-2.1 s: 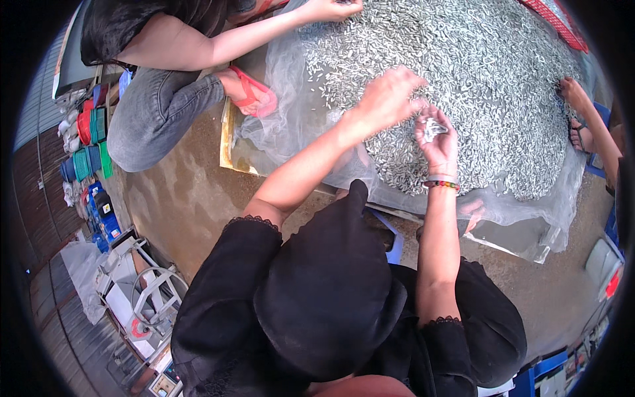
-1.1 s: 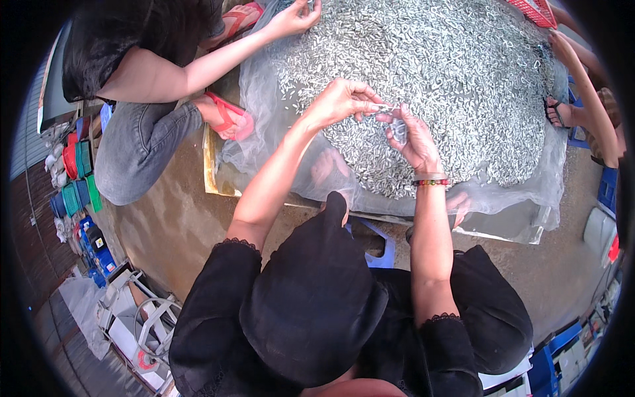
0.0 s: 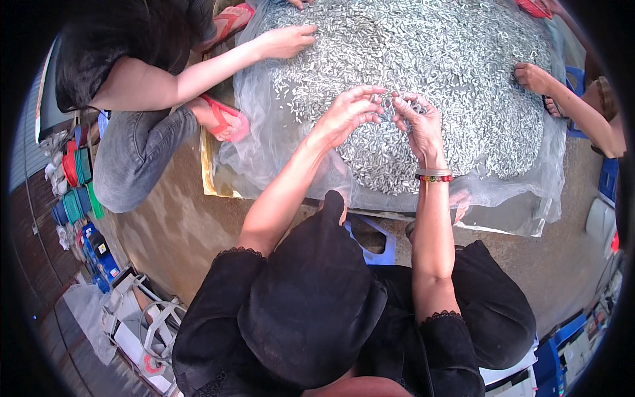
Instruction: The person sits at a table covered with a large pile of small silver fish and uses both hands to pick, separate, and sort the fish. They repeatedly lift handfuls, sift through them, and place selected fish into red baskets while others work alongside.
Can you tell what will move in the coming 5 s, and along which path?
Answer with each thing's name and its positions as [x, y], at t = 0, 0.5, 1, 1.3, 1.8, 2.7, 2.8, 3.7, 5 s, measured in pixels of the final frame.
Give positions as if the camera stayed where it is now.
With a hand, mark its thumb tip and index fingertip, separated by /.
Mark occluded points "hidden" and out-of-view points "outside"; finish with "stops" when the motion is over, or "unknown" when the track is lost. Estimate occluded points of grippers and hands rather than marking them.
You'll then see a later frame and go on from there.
handful of small silver fish: [414, 111] [412, 108] [413, 109] [410, 118] [417, 111] [422, 113] [418, 119] [431, 124] [461, 129]
left hand: [374, 105]/[383, 93] [379, 85]/[379, 77] [347, 80]/[348, 83] [347, 77]/[359, 87] [376, 93]/[375, 107] [379, 113]/[377, 127] [374, 119]/[373, 135] [344, 105]/[346, 118] [320, 87]/[309, 84]
right hand: [396, 101]/[398, 97] [398, 97]/[396, 92] [396, 99]/[391, 100] [409, 94]/[393, 94] [398, 103]/[399, 99] [398, 115]/[401, 119] [393, 113]/[395, 117] [436, 106]/[433, 113] [464, 108]/[460, 110]

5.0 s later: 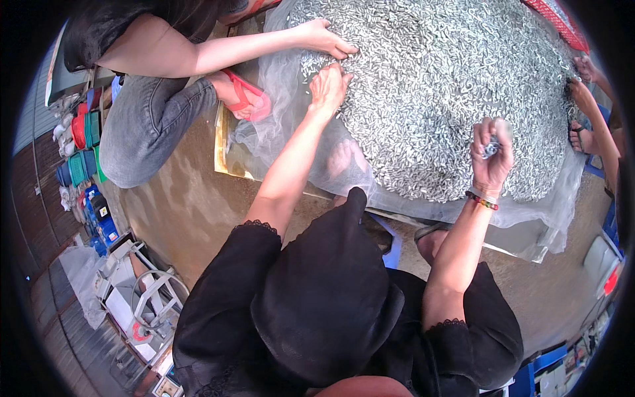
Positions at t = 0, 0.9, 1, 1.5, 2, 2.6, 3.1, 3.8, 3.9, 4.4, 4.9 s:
handful of small silver fish: [490, 148] [428, 105] [430, 105] [501, 127] [495, 130] [443, 124] hidden hidden hidden hidden hidden
left hand: [350, 77]/[339, 72] [381, 80]/[375, 88] [375, 83]/[366, 88] [393, 92]/[394, 90] [389, 104]/[383, 97] [445, 113]/[448, 103] [427, 75]/[433, 61] [433, 111]/[440, 108] [418, 117]/[428, 111] [404, 108]/[411, 101] [390, 88]/[394, 86]
right hand: [498, 128]/[492, 129] [414, 101]/[420, 102] [419, 101]/[427, 105] [489, 109]/[486, 113] [484, 115]/[484, 115] [464, 115]/[451, 98] unknown

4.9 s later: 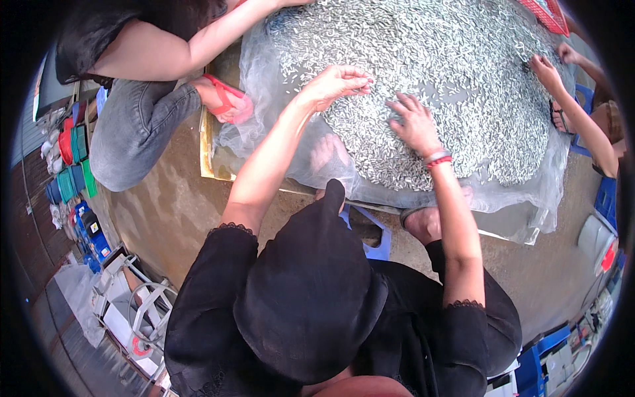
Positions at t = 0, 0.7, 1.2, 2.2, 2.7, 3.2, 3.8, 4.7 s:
left hand: [368, 81]/[371, 79] [342, 67]/[347, 66] [414, 134]/[411, 126] [457, 59]/[446, 69] [444, 61]/[439, 75] [413, 84]/[398, 74] [456, 71]/[445, 58] [432, 103]/[425, 95]
right hand: [393, 120]/[389, 103] [404, 98]/[398, 88] [498, 130]/[491, 118] [403, 206]/[387, 195] [462, 147]/[455, 124] [488, 131]/[492, 116] [466, 139]/[463, 124] [472, 120]/[471, 107]

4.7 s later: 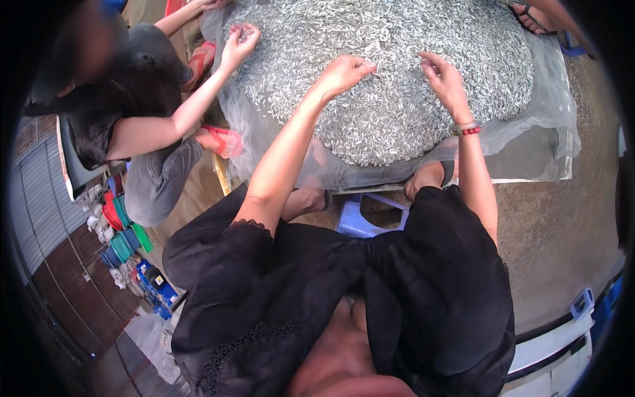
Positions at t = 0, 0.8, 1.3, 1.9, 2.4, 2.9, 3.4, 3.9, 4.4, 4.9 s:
handful of small silver fish: hidden hidden [340, 56] [346, 67] [351, 77] [351, 70] [352, 61] [351, 62] [330, 50] [410, 107]
left hand: [375, 71]/[371, 67] [368, 71]/[357, 68] [349, 44]/[356, 51] [372, 72]/[359, 71] [368, 61]/[368, 70] [380, 81]/[368, 78] [352, 46]/[356, 57] [359, 63]/[357, 62] [334, 34]/[343, 40] [374, 56]/[365, 51]
right hand: [425, 67]/[420, 55] [393, 76]/[390, 70] [406, 83]/[399, 78] [419, 80]/[414, 73] [395, 83]/[401, 81] [411, 82]/[407, 76] [422, 79]/[419, 75] [430, 80]/[420, 79] [423, 83]/[418, 82] [419, 90]/[397, 86]

